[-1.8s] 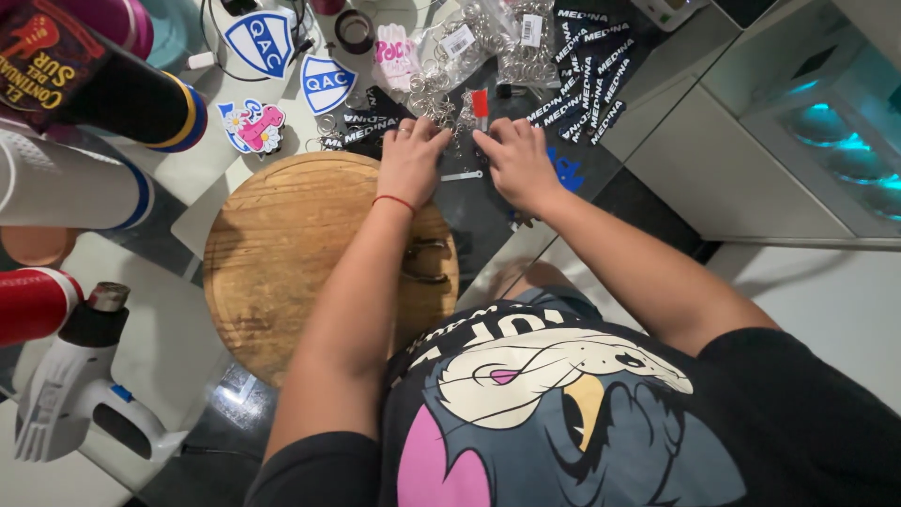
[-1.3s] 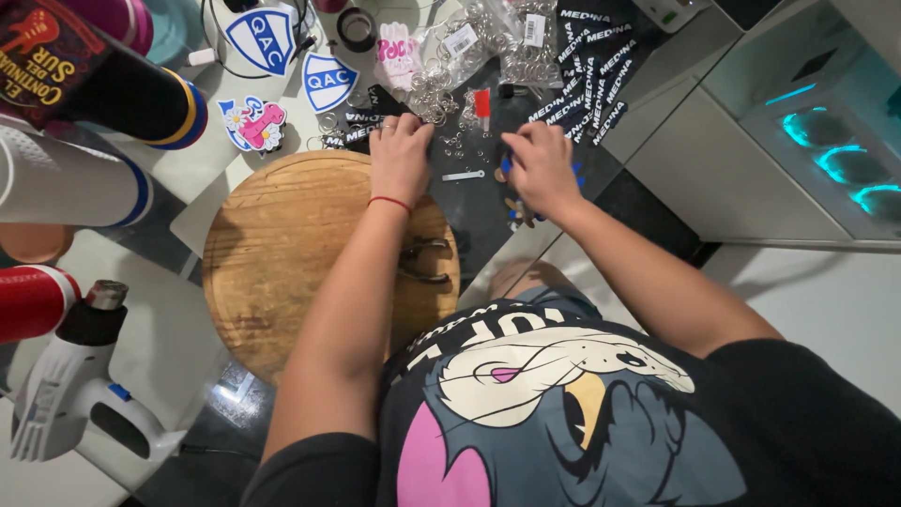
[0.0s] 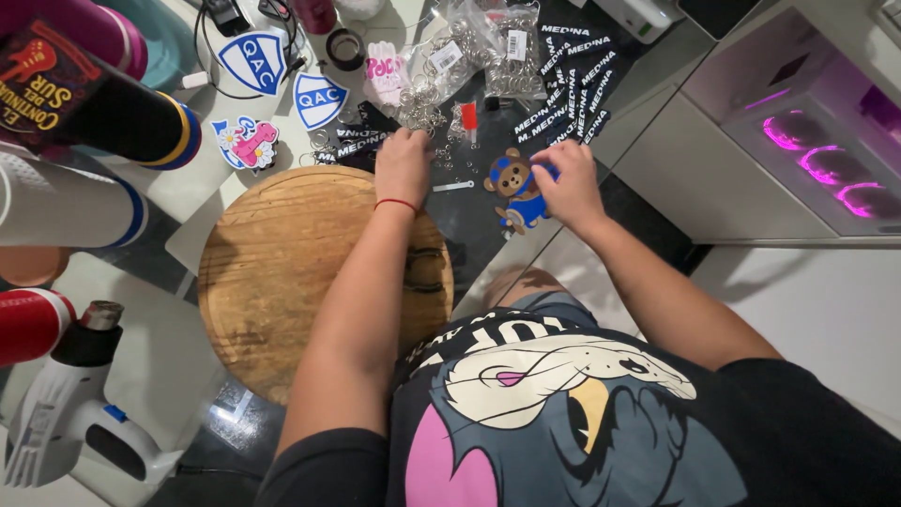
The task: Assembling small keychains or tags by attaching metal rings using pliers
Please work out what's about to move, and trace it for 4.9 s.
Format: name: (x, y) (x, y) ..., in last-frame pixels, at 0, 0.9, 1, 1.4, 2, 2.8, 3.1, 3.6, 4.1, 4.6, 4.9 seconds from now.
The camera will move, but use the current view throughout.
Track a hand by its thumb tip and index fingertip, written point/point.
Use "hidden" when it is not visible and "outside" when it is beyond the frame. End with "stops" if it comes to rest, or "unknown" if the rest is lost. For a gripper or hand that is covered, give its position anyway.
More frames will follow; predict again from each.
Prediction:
metal key ring with chain: hidden hidden hidden (418, 122) (432, 135) (457, 263) (455, 285) (461, 287) (453, 313) (443, 310) (448, 324)
small metal jump ring: hidden hidden hidden hidden (397, 252) (412, 288) (417, 286) (429, 276) (426, 288) (421, 313) (429, 312)
left hand: (432, 158)/(424, 149) (423, 227)/(423, 218) (427, 252)/(427, 244) (413, 279)/(413, 269) (395, 251)/(391, 244) (406, 294)/(404, 284) (409, 291)/(408, 285) (418, 286)/(419, 277) (424, 297)/(431, 287) (427, 327)/(424, 325) (433, 321)/(437, 320)
right hand: (535, 168)/(533, 160) (425, 145)/(428, 138) (414, 138)/(414, 126) (419, 119)/(425, 117) (434, 121)/(456, 116) (435, 269)/(486, 254) (434, 293)/(487, 277) (425, 285)/(488, 282) (413, 312)/(479, 312) (415, 327)/(469, 309) (406, 332)/(418, 328)

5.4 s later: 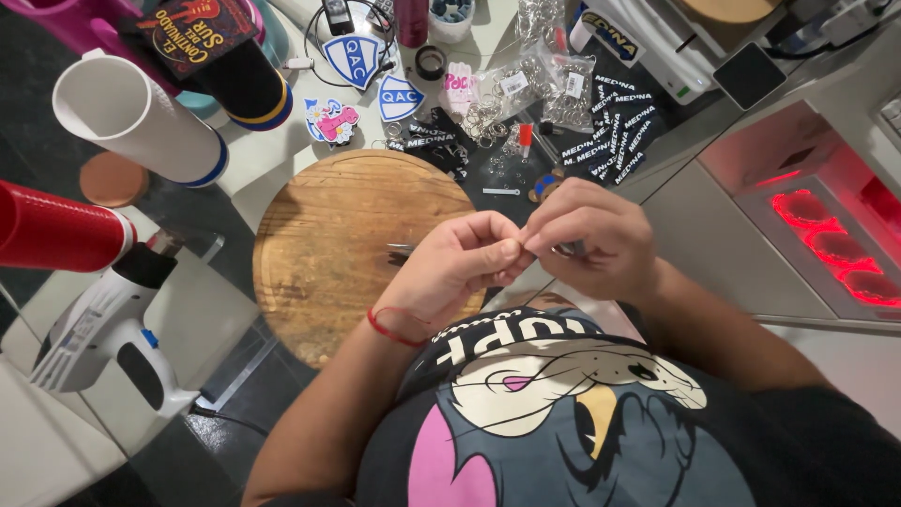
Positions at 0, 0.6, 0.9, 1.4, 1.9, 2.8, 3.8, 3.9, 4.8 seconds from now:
black MEDINA tag: hidden hidden hidden hidden hidden hidden (563, 139) (565, 121) (530, 168)
metal key ring with chain: (562, 249) (547, 215) (548, 212) (502, 212) (451, 251) (469, 243) (447, 235) (440, 221) (455, 214)
small metal jump ring: (522, 245) (520, 209) (518, 207) (498, 208) hidden hidden (461, 223) (461, 222) (465, 206)
left hand: (521, 248)/(524, 246) (515, 218)/(516, 206) (506, 206)/(515, 206) (488, 210)/(495, 216) (447, 245)/(455, 246) (474, 239)/(483, 238) (451, 226)/(453, 228) (443, 211)/(446, 212) (448, 192)/(457, 192)
right hand: (521, 240)/(527, 250) (526, 207)/(569, 212) (525, 200)/(568, 209) (502, 210)/(512, 202) (524, 215)/(529, 209) (564, 156)/(561, 150) (572, 138)/(574, 132) (574, 113)/(587, 107) (554, 154)/(543, 135)

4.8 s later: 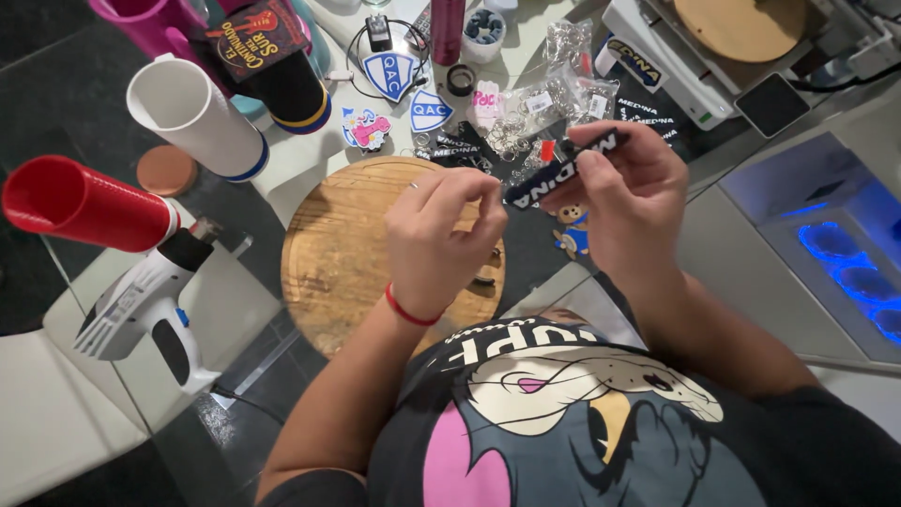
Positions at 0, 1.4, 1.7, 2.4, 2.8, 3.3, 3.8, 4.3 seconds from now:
needle-nose pliers: (486, 276) (486, 276) (486, 276) (486, 276) (486, 276) (458, 272) (545, 228) (573, 234)
black MEDINA tag: (563, 170) (566, 187) (580, 182) (565, 183) (539, 181) (472, 217) (471, 223) (491, 245)
metal key ring with chain: (493, 207) hidden hidden hidden hidden (460, 223) (463, 230) (487, 239)
small metal jump ring: (503, 200) hidden hidden (507, 195) hidden hidden hidden (495, 233)
left hand: (488, 187)/(497, 187) (487, 188)/(498, 189) (488, 192)/(500, 189) (490, 194)/(501, 195) (484, 192)/(492, 193) (459, 208)/(462, 207) (463, 216)/(465, 222) (481, 233)/(488, 234)
right hand: (587, 157)/(577, 141) (539, 198)/(540, 166) (559, 183)/(582, 177) (578, 168)/(575, 169) (551, 160)/(546, 157) (457, 287)/(467, 265) (536, 241)/(539, 238) (576, 253)/(608, 232)

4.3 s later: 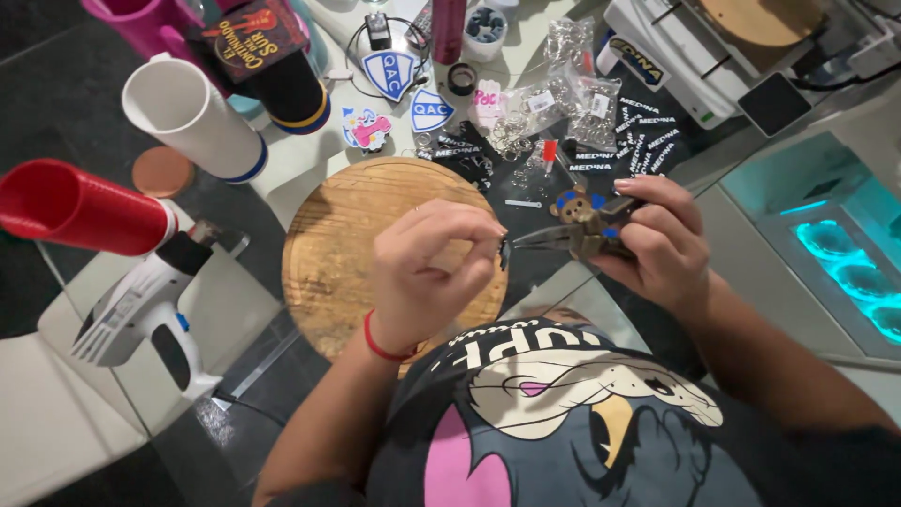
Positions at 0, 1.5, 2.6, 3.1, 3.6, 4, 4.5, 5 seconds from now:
needle-nose pliers: (580, 237) (577, 242) (500, 257) (453, 269) stops
black MEDINA tag: (503, 252) (500, 242) hidden (462, 150) hidden hidden hidden hidden
metal key ring with chain: (497, 245) (492, 227) hidden hidden hidden hidden hidden hidden
small metal jump ring: (505, 238) (500, 220) hidden hidden hidden hidden hidden hidden
left hand: (490, 238)/(499, 240) (478, 219)/(496, 230) (430, 153)/(422, 147) (509, 199)/(508, 196) (523, 183)/(524, 178) (527, 170)/(526, 170) (474, 217)/(476, 208) (482, 270)/(479, 260)
right hand: (585, 256)/(617, 234) (583, 271)/(602, 268) (462, 291)/(471, 278) (536, 241)/(536, 232) (577, 267)/(578, 261) (566, 249)/(566, 245) (524, 164)/(527, 161) (516, 142)/(521, 142)

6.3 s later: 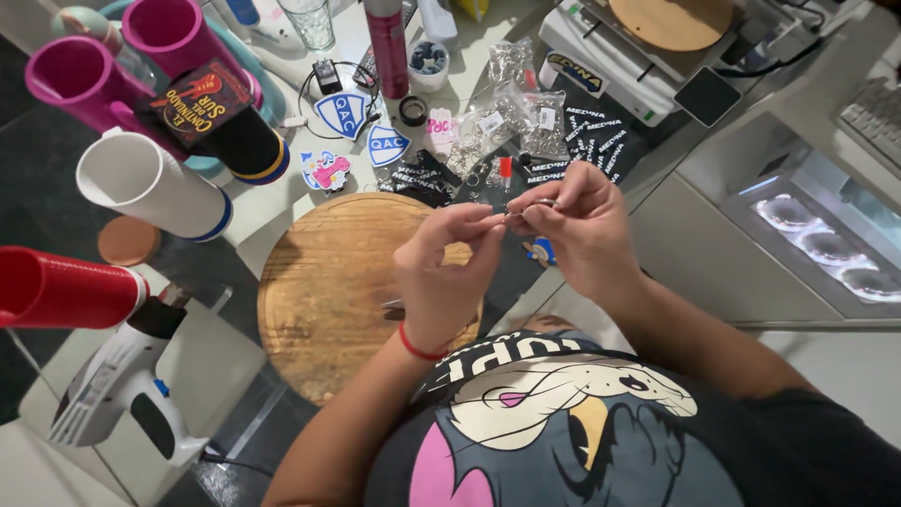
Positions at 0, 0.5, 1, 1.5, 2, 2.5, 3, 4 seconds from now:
metal key ring with chain: (536, 206) (551, 218) (532, 235) (523, 232) (527, 230) (529, 242) hidden hidden
small metal jump ring: (505, 215) (524, 216) (514, 216) (514, 221) (516, 230) (520, 239) (435, 213) (440, 221)
left hand: (497, 228)/(487, 208) (515, 224)/(512, 212) (506, 219)/(486, 238) (509, 226)/(468, 258) (513, 232)/(464, 264) (524, 242)/(472, 292) (431, 219)/(406, 261) (436, 235)/(432, 220)
right hand: (528, 213)/(560, 213) (546, 218)/(580, 221) (519, 236)/(555, 253) (515, 233)/(531, 243) (530, 225)/(536, 225) (539, 242)/(542, 242) (506, 271)/(509, 266) (477, 284)/(477, 279)

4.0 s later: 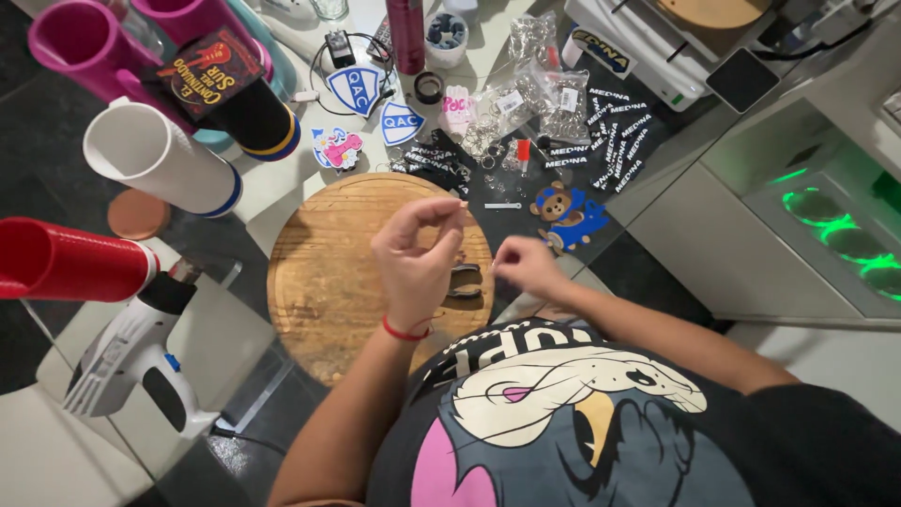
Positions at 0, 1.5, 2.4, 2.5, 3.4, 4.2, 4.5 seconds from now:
black MEDINA tag: (566, 162) hidden hidden hidden (568, 162) (566, 158) (592, 170)
metal key ring with chain: hidden (538, 180) (536, 182) (533, 186) (459, 231) (477, 230) (477, 225)
small metal jump ring: (465, 204) (506, 191) (506, 188) (505, 187) hidden (480, 227) (481, 221)
left hand: (459, 219)/(457, 204) (500, 199)/(500, 198) (497, 199)/(485, 205) (500, 194)/(476, 199) (450, 220)/(420, 222) (474, 230)/(441, 231) (474, 225)/(444, 231)
right hand: (493, 270)/(493, 265) (525, 183)/(565, 183) (517, 178)/(557, 186) (515, 182)/(542, 178) (579, 169)/(580, 162) (567, 170)/(575, 163) (567, 174)/(576, 162)

